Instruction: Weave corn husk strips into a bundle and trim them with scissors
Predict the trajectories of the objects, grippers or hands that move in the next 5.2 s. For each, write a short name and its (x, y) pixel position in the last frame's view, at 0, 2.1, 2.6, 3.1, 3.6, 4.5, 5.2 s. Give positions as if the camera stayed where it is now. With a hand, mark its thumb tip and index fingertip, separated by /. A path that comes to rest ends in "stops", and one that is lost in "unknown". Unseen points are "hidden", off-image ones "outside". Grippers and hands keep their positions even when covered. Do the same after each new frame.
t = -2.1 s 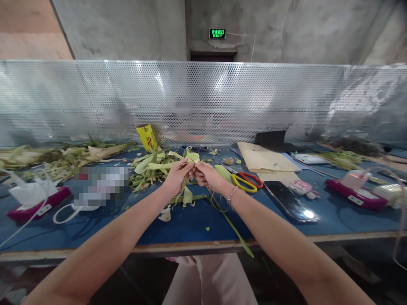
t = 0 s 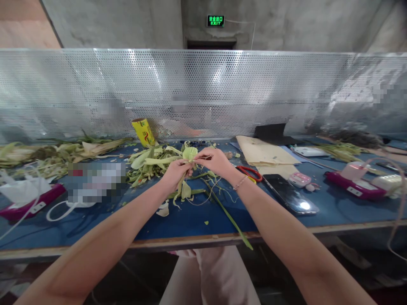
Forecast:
long thin husk strand: (209, 191) (210, 190) (210, 190) (210, 182) stops

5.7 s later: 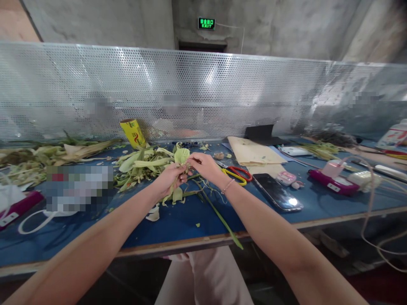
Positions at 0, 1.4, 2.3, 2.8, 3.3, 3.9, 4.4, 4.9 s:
right hand: (188, 161)/(188, 166) (190, 167)/(193, 172) (189, 169)/(194, 174) (192, 168)/(193, 174) (190, 167)/(189, 173) (190, 162)/(188, 164) stops

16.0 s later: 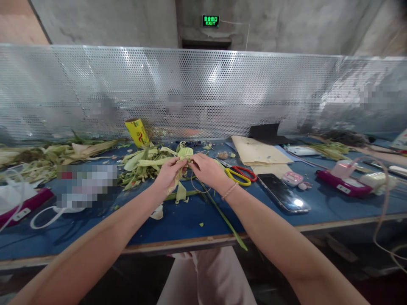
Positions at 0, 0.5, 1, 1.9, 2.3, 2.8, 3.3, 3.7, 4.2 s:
long thin husk strand: (204, 191) (206, 189) (207, 188) (208, 189) (211, 185) (210, 186) (206, 193) stops
right hand: (191, 163)/(190, 163) (195, 165)/(191, 169) (191, 167)/(192, 172) (192, 164)/(191, 169) (195, 165)/(197, 169) (195, 162)/(192, 164) (192, 165)/(193, 169) (191, 162)/(189, 164) (192, 159)/(189, 157)

